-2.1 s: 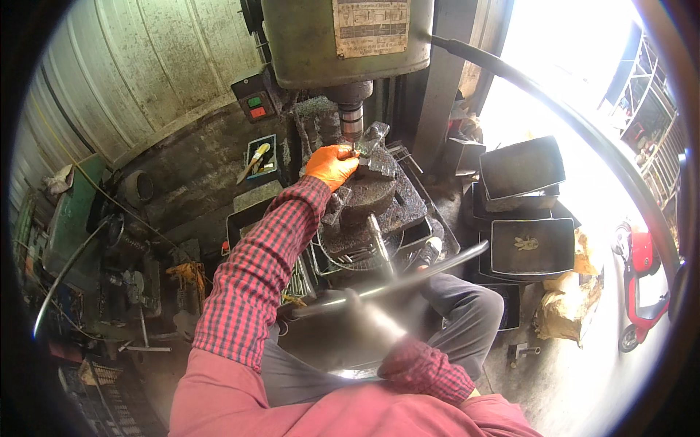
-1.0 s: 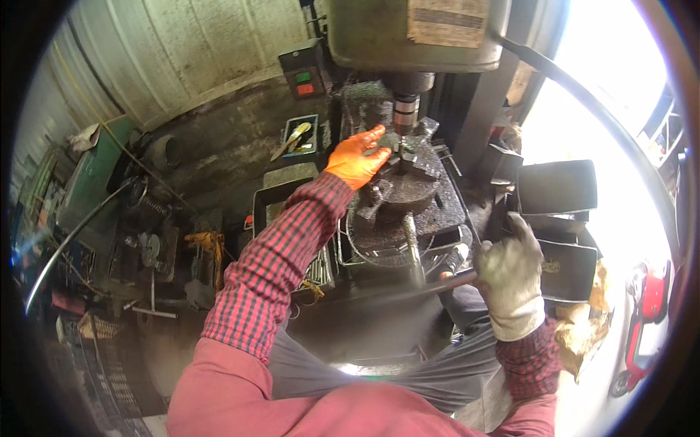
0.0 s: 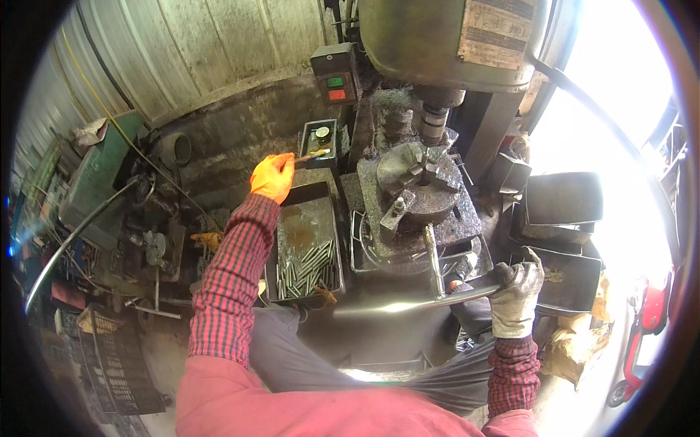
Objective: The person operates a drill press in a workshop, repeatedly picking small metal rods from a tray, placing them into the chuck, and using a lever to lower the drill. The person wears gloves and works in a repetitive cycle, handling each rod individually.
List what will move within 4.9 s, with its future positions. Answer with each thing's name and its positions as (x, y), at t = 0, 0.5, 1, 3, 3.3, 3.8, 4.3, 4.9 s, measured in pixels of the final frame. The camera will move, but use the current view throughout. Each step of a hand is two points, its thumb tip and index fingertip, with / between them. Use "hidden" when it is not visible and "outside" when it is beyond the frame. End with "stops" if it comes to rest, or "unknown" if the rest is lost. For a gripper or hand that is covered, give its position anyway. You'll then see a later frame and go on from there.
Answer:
small wooden-handled brush: (307, 157) (399, 156) (307, 137) stops
long drill press feed lever: (632, 147) (632, 147) (632, 147) (620, 200) (620, 200) (619, 205) (612, 210) (607, 211)
left hand: (290, 161)/(288, 156) (360, 165)/(364, 157) (289, 145)/(288, 144) (286, 219)/(274, 209) (283, 220)/(272, 208) stops

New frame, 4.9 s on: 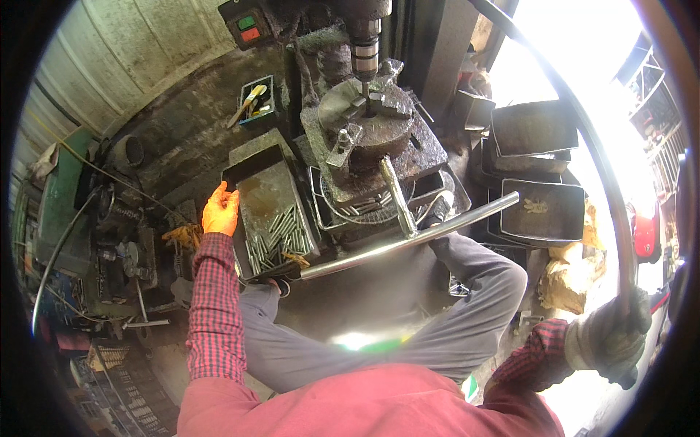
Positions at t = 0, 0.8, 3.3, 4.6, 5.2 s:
long drill press feed lever: (585, 123) (601, 118) hidden (623, 90) (623, 90)
left hand: (235, 194)/(223, 184) (237, 192)/(224, 182) (241, 191)/(227, 179) (368, 96)/(357, 95) (364, 94)/(355, 97)
right hand: (641, 291)/(635, 317) (661, 283)/(660, 298) unknown

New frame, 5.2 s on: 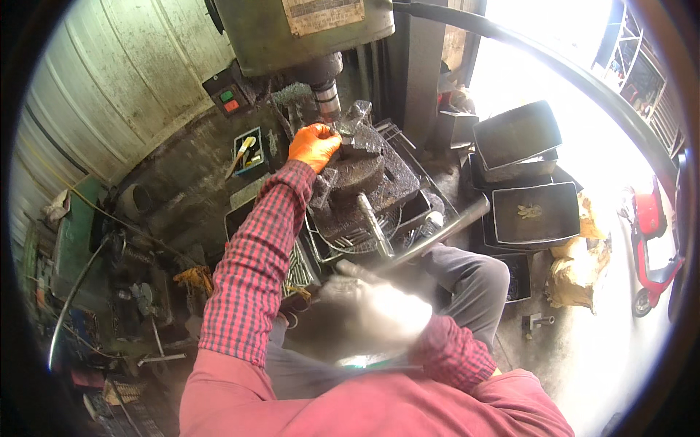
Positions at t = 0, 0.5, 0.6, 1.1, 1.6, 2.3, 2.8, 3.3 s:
small metal rod: (339, 135) (309, 128) (319, 132) (329, 137) (341, 133) (342, 133) (341, 133) (342, 148)
left hand: (339, 137)/(333, 140) (307, 125)/(309, 121) (316, 132)/(313, 128) (330, 138)/(328, 135) (339, 140)/(337, 135) (340, 138)/(340, 135) (340, 141)/(338, 138) (288, 142)/(272, 127)
right hand: (360, 314)/(345, 281) (427, 294)/(422, 273) (427, 297)/(422, 276) (437, 298)/(431, 278) (358, 285)/(364, 267) (364, 287)/(345, 259) (402, 247)/(400, 240) (425, 278)/(410, 281)

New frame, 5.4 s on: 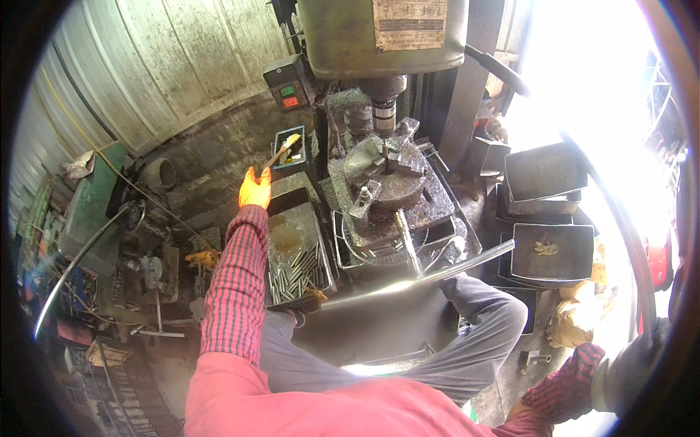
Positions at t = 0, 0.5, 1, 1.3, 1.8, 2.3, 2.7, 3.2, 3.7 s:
long drill press feed lever: hidden hidden (589, 184) (585, 184) (576, 189) (569, 189) (567, 188) (576, 191) (580, 190)
left hand: (267, 168)/(247, 168) (264, 225)/(259, 219) (296, 242)/(282, 225) stops

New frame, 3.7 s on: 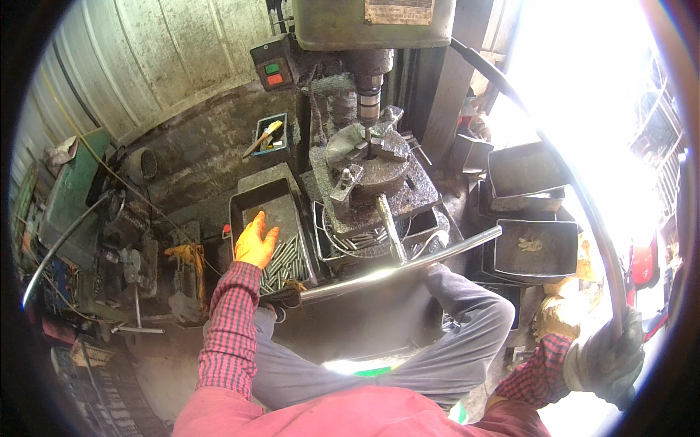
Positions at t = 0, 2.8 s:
long drill press feed lever: (569, 172) (591, 111)
left hand: (275, 232)/(259, 214) (314, 253)/(313, 250)
right hand: (636, 306)/(635, 318) (615, 223)/(607, 199)

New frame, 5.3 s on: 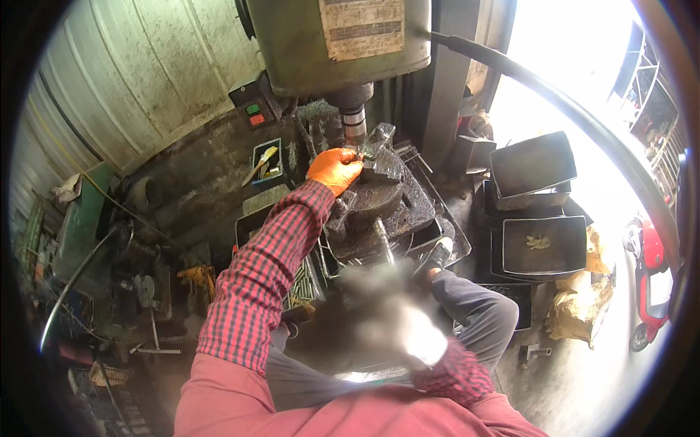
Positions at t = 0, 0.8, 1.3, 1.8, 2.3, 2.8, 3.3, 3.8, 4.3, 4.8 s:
small wooden-handled brush: (259, 165) (259, 165) (262, 165) (262, 177) (331, 166) (257, 160) (259, 167) stops
steel T-handle chuck wrench: (395, 273) (399, 288) (406, 289) stops
long drill press feed lever: (591, 126) (591, 126) (591, 126) (591, 126) (591, 126) (591, 126) (591, 126) (589, 170) (573, 163) (567, 164)
small metal rod: (362, 156) (359, 157) (363, 170) stops
left hand: (361, 165)/(357, 159) (358, 165)/(352, 150) (251, 178)/(243, 168) (249, 180)/(246, 178) (295, 183)/(299, 174) (246, 171)/(245, 167) (237, 193)/(210, 191) (257, 228)/(247, 219) (269, 236)/(257, 223) (274, 244)/(261, 228)
right hand: (363, 325)/(359, 288) (432, 261)/(449, 235) (455, 241)/(469, 260) (454, 239)/(470, 260) (451, 241)/(466, 258) (452, 241)/(467, 259) (551, 232)/(552, 202) unknown

